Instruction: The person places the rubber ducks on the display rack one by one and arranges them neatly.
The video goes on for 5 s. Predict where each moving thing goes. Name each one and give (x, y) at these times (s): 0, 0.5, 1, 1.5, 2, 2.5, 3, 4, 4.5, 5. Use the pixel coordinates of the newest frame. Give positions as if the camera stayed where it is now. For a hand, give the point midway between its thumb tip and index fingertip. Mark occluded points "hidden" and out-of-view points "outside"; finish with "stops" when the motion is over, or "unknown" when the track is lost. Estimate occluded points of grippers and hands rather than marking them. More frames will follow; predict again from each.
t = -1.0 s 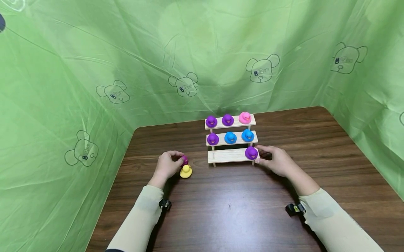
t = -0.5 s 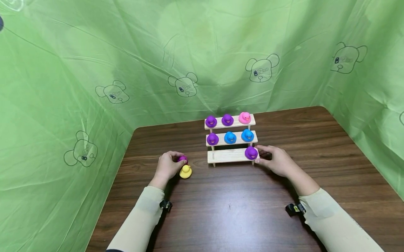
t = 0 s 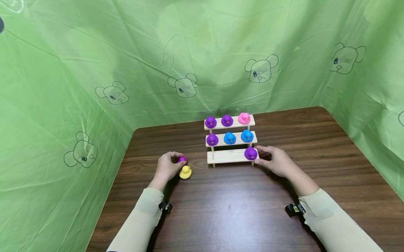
magenta rubber duck: (182, 161) (185, 159) (192, 157) (207, 158) (219, 158) (229, 156) (233, 155) stops
left hand: (183, 160) (185, 158) (194, 156) (208, 158) (220, 157) (230, 155) (235, 154) (234, 155) (231, 154) (213, 154)

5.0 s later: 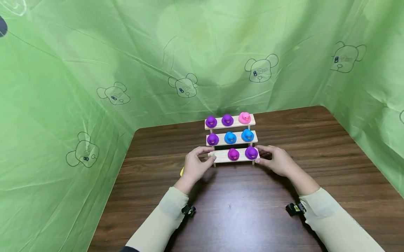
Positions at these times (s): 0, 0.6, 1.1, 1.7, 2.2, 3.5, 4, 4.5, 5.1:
yellow rubber duck: (182, 172) (182, 172) (186, 171) (183, 170) (183, 170) (194, 162) (203, 158) (213, 157) (215, 156)
left hand: (213, 154) (190, 157) (187, 168) (182, 169) (182, 169) (194, 162) (203, 159) (213, 156) (215, 156)

